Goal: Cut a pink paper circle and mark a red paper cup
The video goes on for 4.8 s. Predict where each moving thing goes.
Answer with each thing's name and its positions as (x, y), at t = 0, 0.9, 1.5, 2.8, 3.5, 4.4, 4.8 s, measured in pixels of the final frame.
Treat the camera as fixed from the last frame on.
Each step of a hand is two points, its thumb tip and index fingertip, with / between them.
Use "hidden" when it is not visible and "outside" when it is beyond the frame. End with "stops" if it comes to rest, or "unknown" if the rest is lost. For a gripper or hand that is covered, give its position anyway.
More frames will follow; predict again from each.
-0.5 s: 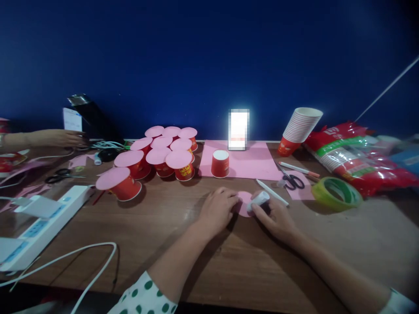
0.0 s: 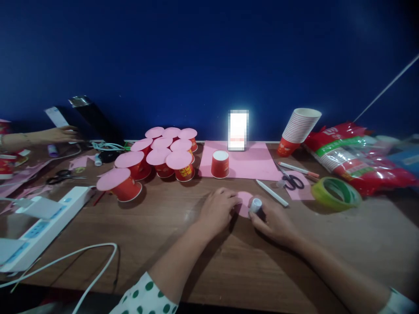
pink paper circle: (244, 204) (243, 203) (246, 204) (240, 200) (246, 185) (247, 189) (248, 190)
white glue stick: (255, 206) (254, 204) (279, 183) (289, 177) (300, 186) stops
left hand: (233, 207)/(243, 201) (235, 207)/(244, 201) (235, 206)/(243, 203) (233, 204)/(235, 193) (240, 185)/(238, 182) (241, 192)/(239, 186) (241, 192)/(237, 191)
right hand: (252, 211)/(253, 213) (252, 208)/(248, 207) (274, 184)/(274, 182) (291, 182)/(292, 178) (262, 187)/(255, 183) (260, 192)/(256, 197) (260, 194)/(257, 197)

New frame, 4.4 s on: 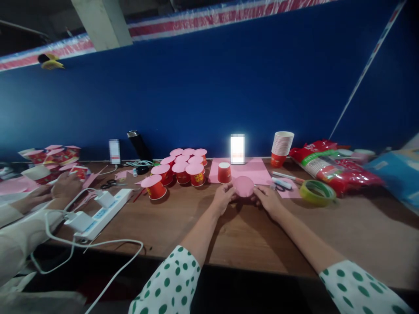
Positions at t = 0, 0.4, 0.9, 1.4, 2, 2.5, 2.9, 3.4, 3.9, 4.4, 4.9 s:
left hand: (238, 187)/(238, 185) (239, 188)/(237, 189) (239, 188)/(236, 189) (240, 190)/(237, 188) (240, 189)/(238, 190) (242, 192)/(241, 190) (242, 191)/(240, 190) (242, 191)/(240, 190) (243, 191)/(240, 191) stops

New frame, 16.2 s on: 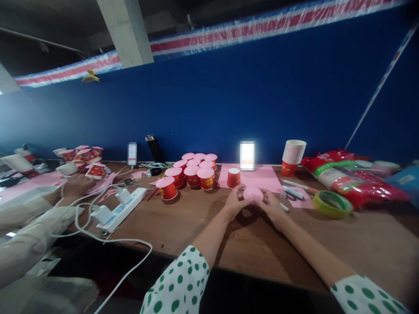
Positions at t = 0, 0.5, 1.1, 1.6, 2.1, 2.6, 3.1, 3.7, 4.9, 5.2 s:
pink paper circle: (253, 194) (252, 194) (252, 194) (253, 194) (253, 194) (253, 194) (252, 194) (251, 195) (252, 194) (249, 173)
left hand: (253, 200)/(245, 186) (254, 200)/(246, 186) (254, 200)/(248, 186) (254, 201)/(248, 186) (255, 202)/(247, 186) (255, 201)/(248, 186) (254, 200)/(247, 185) (254, 200)/(247, 185) (247, 192)/(243, 185) (241, 188)/(236, 184)
right hand: (254, 199)/(256, 190) (254, 198)/(256, 190) (255, 199)/(257, 190) (255, 198)/(257, 190) (255, 199)/(257, 190) (254, 199)/(256, 191) (255, 198)/(257, 190) (253, 200)/(256, 190) (259, 196)/(259, 188) (254, 172)/(255, 168)

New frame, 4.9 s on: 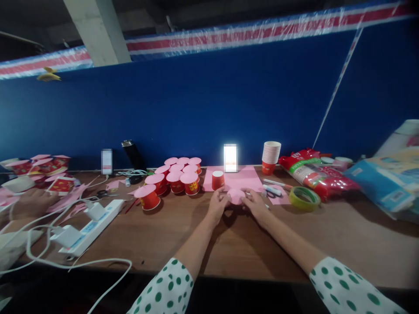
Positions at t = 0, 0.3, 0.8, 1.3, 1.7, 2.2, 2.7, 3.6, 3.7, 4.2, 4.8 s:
pink paper circle: (236, 196) (231, 175) (218, 173) (217, 174) (217, 175) (223, 177) (233, 194) (240, 193) (244, 191) (241, 195) (240, 195)
red paper cup: (218, 181) (218, 181) (218, 181) (218, 181) (215, 183) (218, 184) (230, 201) (236, 204) (233, 199) (220, 193) (222, 193)
left hand: (231, 194)/(226, 187) (224, 191)/(220, 187) (228, 194)/(224, 189) (229, 196)/(227, 190) (228, 195)/(226, 191) (221, 190)/(216, 185) (239, 206)/(224, 186) (239, 202)/(234, 191) (236, 200)/(229, 189) (226, 194)/(214, 185) (229, 194)/(218, 182)
right hand: (241, 197)/(242, 190) (235, 175)/(237, 170) (222, 172)/(223, 168) (224, 174)/(226, 169) (216, 180)/(218, 169) (222, 182)/(224, 172) (235, 202)/(236, 187) (248, 195)/(242, 187) (250, 193)/(244, 188) (245, 198)/(245, 205) (250, 199)/(241, 196)

